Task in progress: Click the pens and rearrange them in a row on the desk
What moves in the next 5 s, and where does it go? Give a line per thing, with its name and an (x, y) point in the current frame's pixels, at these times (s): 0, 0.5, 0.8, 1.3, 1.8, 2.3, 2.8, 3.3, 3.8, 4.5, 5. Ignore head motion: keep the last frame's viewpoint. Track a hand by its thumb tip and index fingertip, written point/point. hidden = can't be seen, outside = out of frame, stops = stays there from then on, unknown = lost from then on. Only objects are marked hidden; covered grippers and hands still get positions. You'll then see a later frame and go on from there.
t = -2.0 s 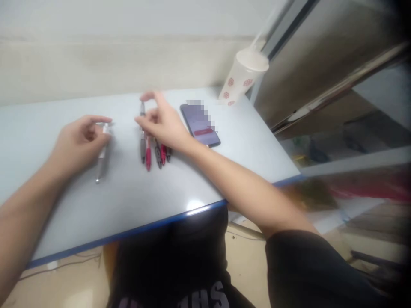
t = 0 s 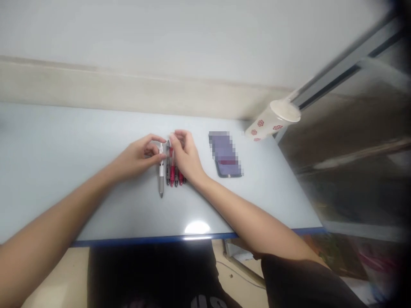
white pen with gray grip: (161, 169) (155, 167) (156, 164) (157, 151) (174, 157) (171, 156) (171, 160) (167, 158) (168, 157) (171, 147) (170, 151)
left hand: (169, 157)/(167, 146) (160, 154)/(159, 142) (159, 149)/(156, 138) (153, 142)/(141, 140) (165, 161)/(165, 159) (161, 159)/(152, 165) (160, 160)/(158, 165) (157, 158)/(154, 164) (158, 159)/(158, 162) (159, 159)/(158, 157) (161, 158)/(161, 159)
right hand: (170, 136)/(171, 133) (158, 134)/(161, 130) (169, 140)/(169, 135) (172, 154)/(186, 173) (183, 138)/(185, 171) (174, 159)/(178, 163) (175, 161)/(176, 161) (176, 157)/(179, 167) (179, 153)/(182, 151) (192, 137)/(197, 132) (184, 143)/(189, 140)

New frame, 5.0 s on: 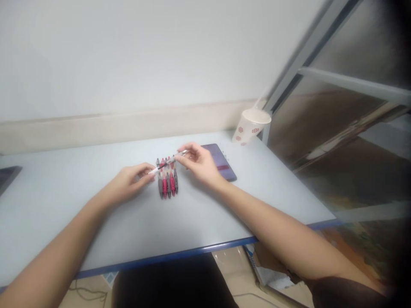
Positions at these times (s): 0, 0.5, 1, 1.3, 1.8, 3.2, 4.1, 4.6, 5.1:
white pen with gray grip: (163, 165) (160, 172) (161, 174) (159, 176) (157, 173) (157, 162) (144, 173) stops
left hand: (156, 173)/(157, 175) (154, 174)/(156, 179) (154, 174)/(155, 173) (153, 174)/(154, 175) (152, 174)/(154, 174) (139, 157)/(138, 158) (141, 157)/(137, 153) (148, 157)/(142, 156) (151, 157)/(145, 158)
right hand: (173, 156)/(178, 153) (166, 165)/(180, 176) (165, 166)/(175, 177) (166, 169)/(176, 180) (164, 176)/(170, 177) (166, 166)/(169, 171) (166, 172)/(167, 177) (197, 151)/(208, 212) (187, 159)/(184, 225)

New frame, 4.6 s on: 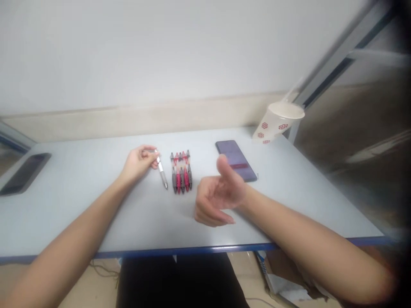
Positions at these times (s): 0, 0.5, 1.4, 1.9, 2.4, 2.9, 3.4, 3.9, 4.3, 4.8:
clear pen with black grip: (189, 170) (189, 170) (189, 170) (189, 170) (191, 170) (188, 170) (181, 167) (189, 171) (180, 154) (182, 150)
left hand: (162, 154)/(156, 152) (165, 153)/(159, 154) (166, 156)/(163, 153) (166, 158)/(165, 158) (166, 155)/(164, 153) (176, 171)/(176, 167) (176, 173)/(177, 173) (178, 180)/(178, 185) (173, 176)/(178, 178) (169, 168)/(177, 169)
right hand: (217, 148)/(227, 215) (205, 156)/(200, 225) (205, 188)/(204, 198) (194, 176)/(186, 164) (189, 179)/(195, 178) (190, 176)/(197, 177) (186, 181)/(184, 174) (186, 180)/(189, 182) (185, 167)/(189, 159) (190, 155)/(184, 165)

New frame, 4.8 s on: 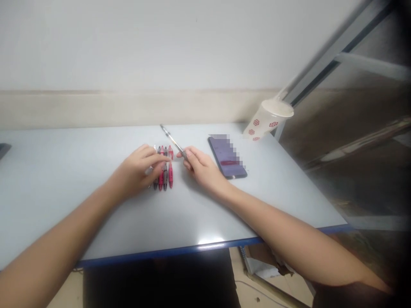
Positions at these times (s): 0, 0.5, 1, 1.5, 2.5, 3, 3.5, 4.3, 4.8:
clear pen with black grip: (175, 144) (165, 166) (164, 169) (170, 165) (164, 165) (169, 161) (176, 152) stops
left hand: (161, 162)/(170, 164) (165, 164)/(161, 171) (163, 164)/(151, 181) (163, 165)/(156, 177) (167, 170)/(163, 165) (162, 163)/(157, 172) (161, 161)/(160, 164) (162, 162)/(160, 167) (163, 163)/(160, 169)
right hand: (184, 149)/(178, 160) (172, 162)/(182, 178) (176, 174)/(169, 172) (177, 167)/(177, 165) (171, 168)/(177, 170) (174, 161)/(179, 161) (190, 140)/(194, 138) (193, 138)/(197, 139) (194, 138)/(197, 138)

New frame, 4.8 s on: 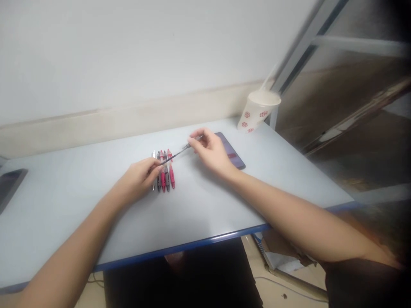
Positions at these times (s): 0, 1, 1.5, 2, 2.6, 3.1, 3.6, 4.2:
clear pen with black grip: (175, 156) (168, 167) (168, 167) (166, 167) (165, 164) (166, 167) (163, 161) (189, 186)
left hand: (163, 166)/(162, 172) (166, 170)/(163, 180) (165, 171)/(165, 172) (164, 170)/(165, 172) (161, 168)/(162, 170) (164, 171)/(163, 172) (158, 163)/(158, 164) (169, 170)/(164, 162)
right hand: (188, 139)/(192, 139) (172, 167)/(177, 162) (171, 170)/(179, 167) (172, 162)/(176, 164) (173, 168)/(177, 167) (173, 163)/(183, 177) (173, 160)/(187, 174) (171, 178)/(171, 176)

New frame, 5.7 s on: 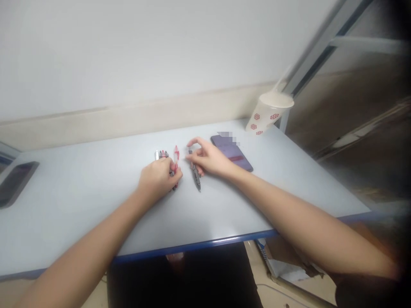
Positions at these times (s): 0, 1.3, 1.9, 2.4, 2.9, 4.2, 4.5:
clear pen with red grip: (176, 165) (176, 164) (175, 164) (174, 164) (175, 165) (163, 157) (164, 158)
left hand: (176, 170)/(171, 174) (177, 171)/(169, 176) (175, 169)/(169, 177) (174, 169)/(166, 178) (175, 170)/(168, 179) (172, 162)/(166, 160) (173, 164)/(167, 156)

